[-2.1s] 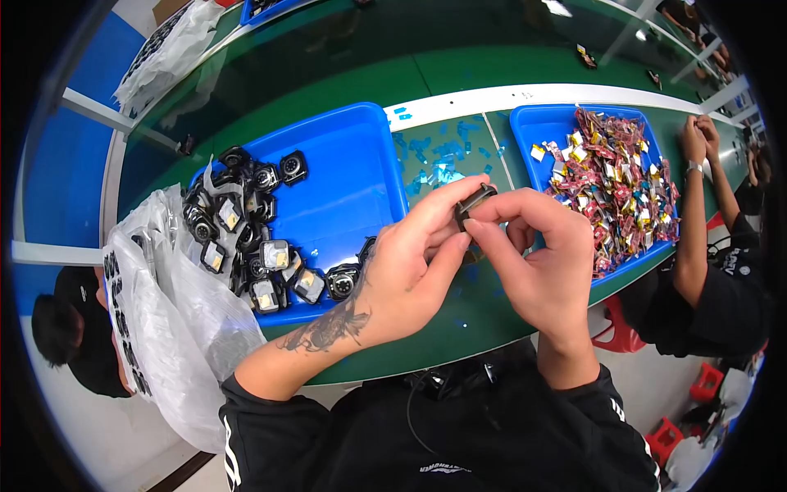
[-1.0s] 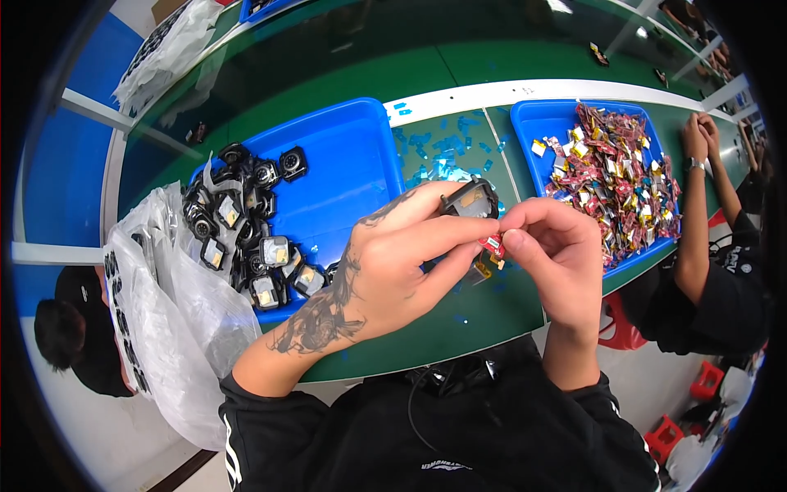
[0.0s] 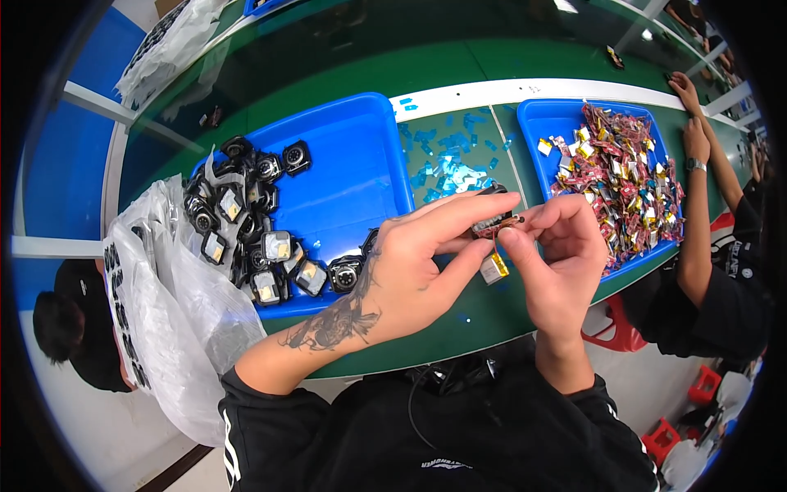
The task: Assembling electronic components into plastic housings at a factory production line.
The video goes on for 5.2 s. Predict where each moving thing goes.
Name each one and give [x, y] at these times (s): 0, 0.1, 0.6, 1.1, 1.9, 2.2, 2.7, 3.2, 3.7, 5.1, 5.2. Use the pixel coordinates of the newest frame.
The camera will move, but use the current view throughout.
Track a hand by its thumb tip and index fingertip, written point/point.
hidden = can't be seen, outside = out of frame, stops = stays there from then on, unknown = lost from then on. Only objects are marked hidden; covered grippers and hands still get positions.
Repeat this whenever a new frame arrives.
black housing with red circuit board and battery: [493, 219] [494, 222] [429, 226] [439, 50] [484, 45] stops
black plastic watch housing: hidden hidden hidden hidden [393, 161] [418, 183] [484, 214] [458, 212] [457, 210] [485, 183] [483, 184]
red circuit board with battery: hidden hidden hidden hidden hidden [595, 163] [522, 249] [493, 243] [504, 250] [482, 223] [481, 223]
left hand: [480, 244]/[505, 200] [481, 246]/[508, 202] [481, 237]/[492, 164] [318, 147]/[296, 130] [394, 164]/[405, 137] [420, 180]/[426, 146] [482, 253]/[524, 219] [479, 258]/[483, 243] [473, 253]/[482, 237] [469, 214]/[480, 163] [472, 219]/[481, 165]
right hand: [502, 234]/[533, 218] [501, 234]/[534, 219] [492, 228]/[509, 171] [452, 68]/[461, 50] [562, 157]/[563, 144] [598, 167]/[602, 162] [521, 202]/[516, 193] [504, 242]/[504, 240] [497, 222]/[495, 217] [486, 205]/[489, 194] [486, 204]/[488, 195]

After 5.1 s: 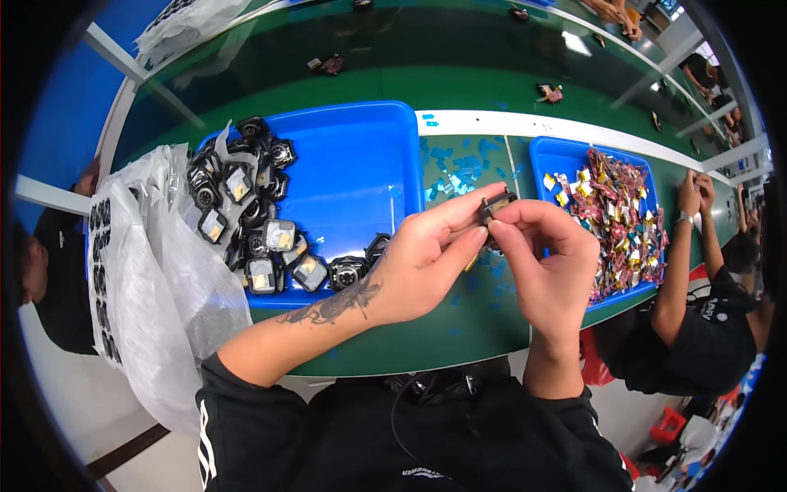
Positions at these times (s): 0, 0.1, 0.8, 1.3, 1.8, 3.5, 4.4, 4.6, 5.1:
black plastic watch housing: [497, 207] [495, 207] [496, 208] [493, 209] [504, 230] [490, 246] [496, 221] [496, 220] [485, 220]
red circuit board with battery: [488, 242] [487, 242] [497, 243] [503, 243] [509, 247] [506, 256] [498, 237] [493, 236] [481, 234]
left hand: [479, 233]/[493, 187] [481, 237]/[494, 189] [484, 228]/[495, 181] [472, 236]/[504, 214] [480, 250]/[505, 231] [478, 259]/[494, 245] [475, 251]/[496, 216] [475, 248]/[495, 219] [474, 244]/[483, 201]
right hand: [494, 226]/[499, 217] [494, 225]/[498, 217] [514, 231]/[540, 214] [506, 261]/[518, 240] [523, 245]/[515, 242] [514, 258]/[522, 240] [493, 245]/[526, 216] [492, 241]/[538, 196] [483, 242]/[522, 200]

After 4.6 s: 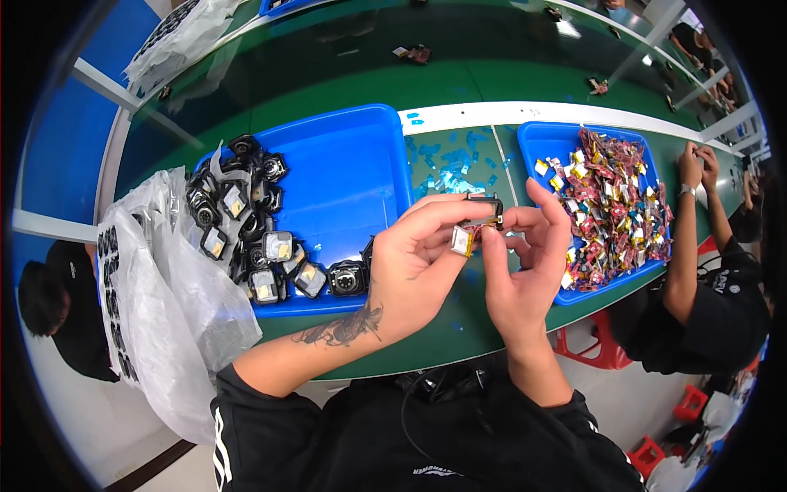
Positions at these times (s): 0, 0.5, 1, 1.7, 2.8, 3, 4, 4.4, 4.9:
black plastic watch housing: [483, 212] [469, 213] [474, 143] [500, 70] [572, 82] stops
red circuit board with battery: [482, 228] [468, 228] [473, 153] [493, 67] [560, 76] stops
black plastic watch housing: hidden hidden hidden hidden [470, 204] [469, 198] [485, 211] [479, 205] [485, 216]
red circuit board with battery: hidden hidden hidden hidden hidden [592, 207] [514, 243] [512, 235] [489, 280]
left hand: [467, 242]/[484, 210] [466, 237]/[470, 194] [423, 187]/[408, 121] [343, 284]/[340, 245] [471, 201]/[477, 190] [480, 201]/[487, 180] [497, 261]/[501, 246] [499, 248]/[499, 238] [500, 257]/[506, 257]
right hand: [485, 233]/[526, 183] [476, 235]/[511, 189] [494, 150]/[502, 106] [513, 83]/[515, 73] [582, 213]/[588, 207] [597, 212]/[601, 210] [524, 239]/[530, 231] [520, 246]/[531, 246] [514, 236]/[512, 205]

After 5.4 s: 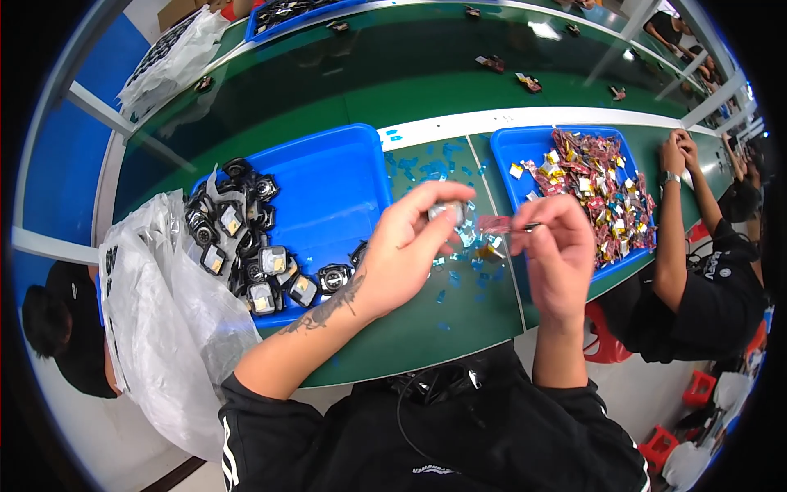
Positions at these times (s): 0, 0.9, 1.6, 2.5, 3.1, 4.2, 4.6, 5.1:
black plastic watch housing: [446, 214] [471, 207] [472, 209] [475, 238] [476, 238] [454, 216] [432, 96] [440, 88]
red circuit board with battery: [494, 225] [473, 240] [478, 240] [495, 262] [486, 239] [444, 223] [426, 93] [436, 84]
left hand: [463, 226]/[478, 209] [458, 233]/[469, 190] [453, 216]/[467, 179] [460, 265]/[480, 250] [470, 260]/[479, 213] [453, 232]/[453, 186] [374, 255]/[373, 250] [375, 247]/[376, 232]
right hand: [527, 232]/[530, 220] [476, 225]/[478, 215] [491, 238]/[512, 203] [506, 255]/[505, 246] [487, 246]/[509, 221] [486, 219]/[495, 178] [436, 95]/[453, 86] [530, 86]/[532, 89]

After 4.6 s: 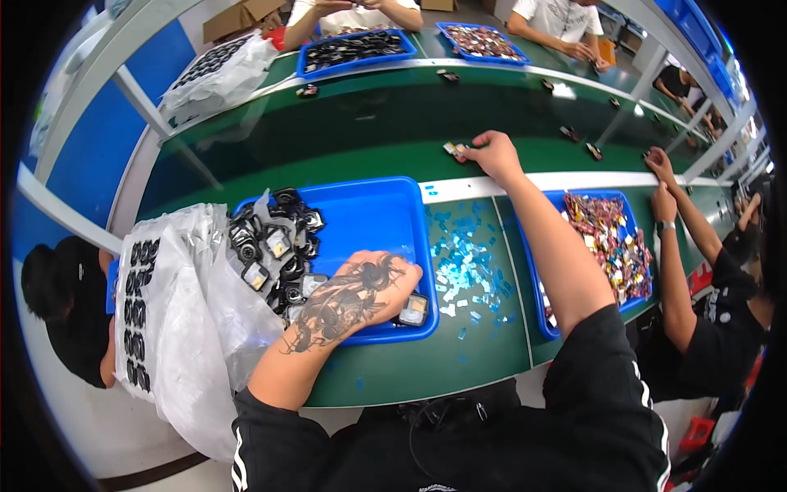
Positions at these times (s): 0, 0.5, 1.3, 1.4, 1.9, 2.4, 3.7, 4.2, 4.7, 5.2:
black plastic watch housing: [461, 154] [556, 152] stops
red circuit board with battery: [456, 151] [554, 149] stops
black plastic watch housing: hidden [410, 278] [475, 276] [483, 275] [471, 268] [478, 275] [486, 257] [492, 261] [496, 267] [486, 252]
red circuit board with battery: hidden hidden [546, 267] [530, 275] [502, 289] [507, 286] [506, 294] [490, 287] [490, 297] [497, 279]
left hand: [405, 288]/[403, 284] [406, 281]/[408, 268] [489, 286]/[501, 276] [503, 291]/[509, 283] [492, 280]/[501, 281] [497, 297]/[494, 292] [478, 275]/[489, 231] [483, 287]/[494, 246] [485, 292]/[497, 252] [482, 271]/[489, 236]
right hand: [463, 153]/[478, 145] [545, 151]/[547, 153] [578, 255]/[576, 239] [560, 264]/[561, 249] [513, 289]/[515, 276] [515, 283]/[520, 270] [504, 285]/[508, 273] [497, 278]/[498, 267] [497, 281]/[504, 276] [507, 289]/[517, 265]

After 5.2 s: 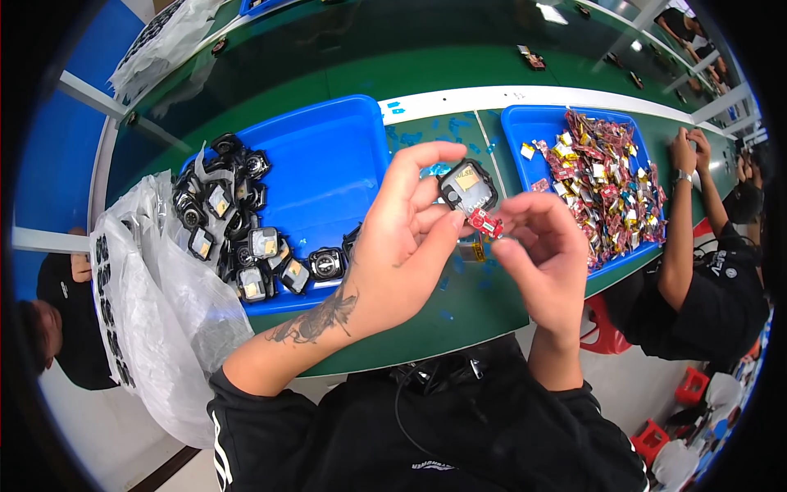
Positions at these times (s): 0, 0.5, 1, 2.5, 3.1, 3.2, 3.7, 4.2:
black plastic watch housing: [467, 188] [473, 214] [480, 212] [486, 199] [449, 63] [458, 62] stops
red circuit board with battery: [484, 224] [499, 245] [493, 237] [489, 196] [444, 58] [455, 57] stops
black plastic watch housing: hidden hidden hidden hidden hidden hidden [469, 216] [448, 210]
left hand: [462, 216]/[470, 166] [467, 250]/[489, 230] [479, 260]/[489, 227] [471, 227]/[458, 182] [373, 266]/[368, 229] [366, 256]/[362, 222] [452, 243]/[464, 209] [446, 207]/[447, 194]
right hand: [499, 237]/[511, 205] [515, 254]/[523, 237] [498, 249]/[525, 202] [488, 205]/[505, 159] [461, 60]/[479, 50] [471, 55]/[488, 48] [483, 222]/[473, 219] [562, 174]/[564, 164]

